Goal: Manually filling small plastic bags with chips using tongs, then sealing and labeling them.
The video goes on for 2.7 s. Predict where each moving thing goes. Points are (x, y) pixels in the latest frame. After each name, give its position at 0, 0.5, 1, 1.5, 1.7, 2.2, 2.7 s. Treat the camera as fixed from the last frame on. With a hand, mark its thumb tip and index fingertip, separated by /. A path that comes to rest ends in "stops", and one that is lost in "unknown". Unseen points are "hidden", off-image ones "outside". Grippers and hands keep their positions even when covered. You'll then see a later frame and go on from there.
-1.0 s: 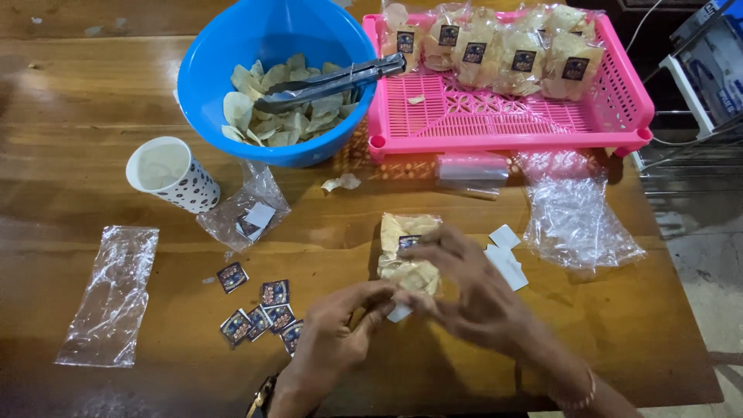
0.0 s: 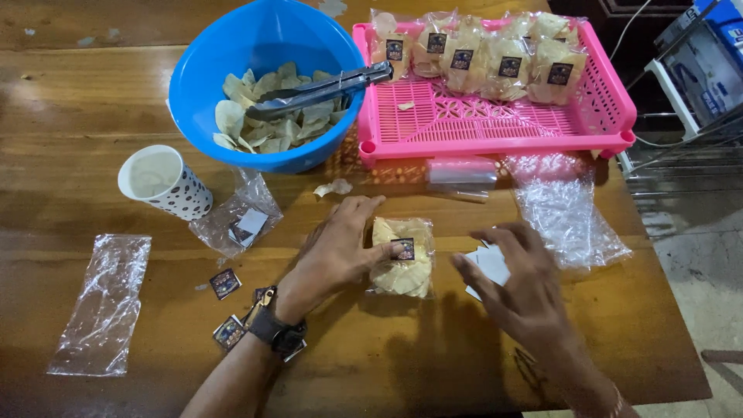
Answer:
small labeled plastic bag of chips: (402, 258) (399, 266) (401, 259) (429, 235) (480, 161) (436, 67) (429, 68)
left hand: (405, 248)/(385, 197) (399, 269)/(387, 205) (402, 273)/(402, 196) (404, 251)/(384, 182) (394, 240)/(379, 183) (396, 250)/(390, 200) (400, 254)/(395, 210)
right hand: (458, 262)/(474, 238) (411, 255)/(420, 246) (416, 262)/(415, 250) (444, 249)/(427, 238) (497, 176)/(505, 176) (444, 66)/(448, 76) (439, 64)/(446, 74)

